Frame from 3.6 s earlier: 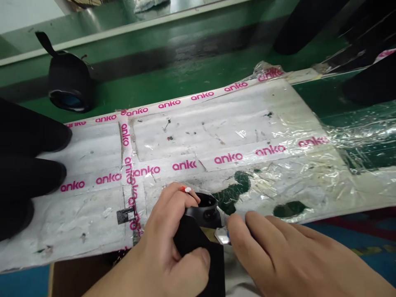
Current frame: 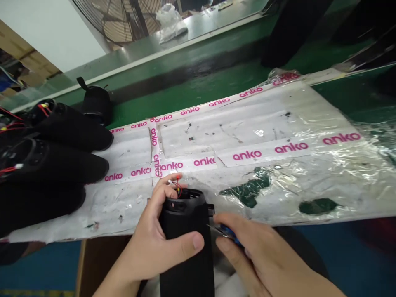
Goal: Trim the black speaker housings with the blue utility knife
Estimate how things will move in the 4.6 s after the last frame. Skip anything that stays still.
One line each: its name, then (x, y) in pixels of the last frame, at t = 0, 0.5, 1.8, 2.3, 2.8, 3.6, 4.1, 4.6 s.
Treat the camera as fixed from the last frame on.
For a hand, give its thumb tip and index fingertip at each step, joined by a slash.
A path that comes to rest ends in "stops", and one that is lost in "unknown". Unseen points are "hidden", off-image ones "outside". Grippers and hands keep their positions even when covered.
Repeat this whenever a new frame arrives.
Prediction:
blue utility knife: (225, 232) (247, 227) (247, 225) (261, 234) (256, 230) (248, 225) (258, 232) (281, 229)
black speaker housing: (187, 245) (214, 246) (221, 240) (229, 252) (220, 246) (226, 241) (226, 247) (214, 244)
left hand: (205, 236)/(180, 204) (242, 250)/(218, 205) (238, 236)/(229, 203) (246, 235)/(239, 209) (235, 229)/(218, 205) (237, 231)/(225, 206) (240, 228)/(229, 204) (223, 226)/(209, 197)
right hand: (226, 231)/(211, 221) (267, 225)/(247, 213) (286, 241)/(253, 215) (314, 265)/(269, 233) unknown

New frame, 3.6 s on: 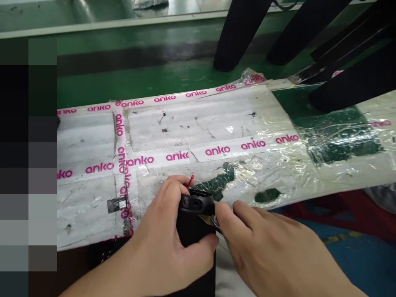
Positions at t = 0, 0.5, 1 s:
blue utility knife: (215, 221) (223, 228) (243, 223)
black speaker housing: (193, 243) (193, 250) (181, 249)
left hand: (205, 230)/(195, 206) (207, 227)/(198, 202) (191, 226)/(179, 197)
right hand: (243, 233)/(218, 216) (260, 234)/(238, 234) (233, 223)/(223, 208)

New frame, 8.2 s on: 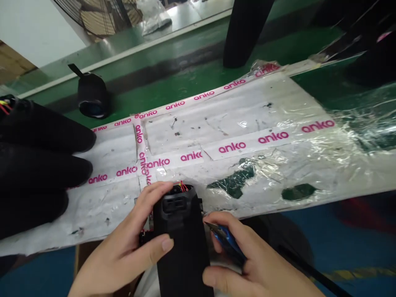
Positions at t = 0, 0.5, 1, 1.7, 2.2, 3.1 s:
blue utility knife: (225, 239) (213, 237) (268, 233) (250, 244) (269, 230) (231, 215)
black speaker housing: (181, 243) (176, 242) (204, 252) (219, 251) (209, 247) (186, 240)
left hand: (167, 231)/(168, 182) (182, 237)/(163, 197) (219, 236)/(207, 204) (223, 249)/(233, 200) (212, 244)/(217, 195) (189, 219)/(196, 199)
right hand: (204, 272)/(199, 225) (192, 280)/(190, 233) (261, 241)/(244, 216) (288, 250)/(245, 227) (258, 230)/(240, 208) (223, 219)/(208, 198)

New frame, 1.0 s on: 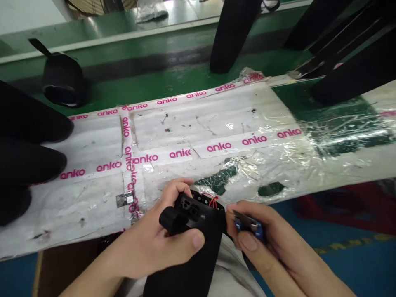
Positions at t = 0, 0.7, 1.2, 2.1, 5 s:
blue utility knife: (249, 225) (231, 236) (249, 222) (217, 210) hidden
black speaker housing: (189, 247) (203, 245) (195, 242) (172, 237) (163, 231)
left hand: (205, 230)/(194, 200) (207, 244)/(219, 195) (197, 239)/(204, 191) (176, 215)/(184, 195) (170, 216)/(157, 186)
right hand: (242, 233)/(228, 210) (264, 240)/(228, 221) (239, 224)/(225, 203) (210, 214)/(196, 193) unknown

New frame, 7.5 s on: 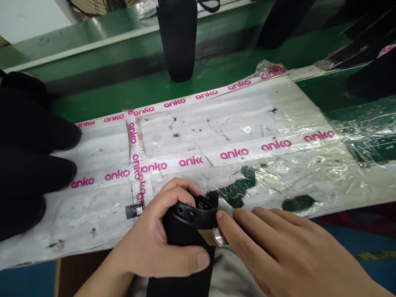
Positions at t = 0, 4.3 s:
black speaker housing: (178, 35) outside
left hand: (213, 261)/(200, 216) (119, 19)/(108, 8)

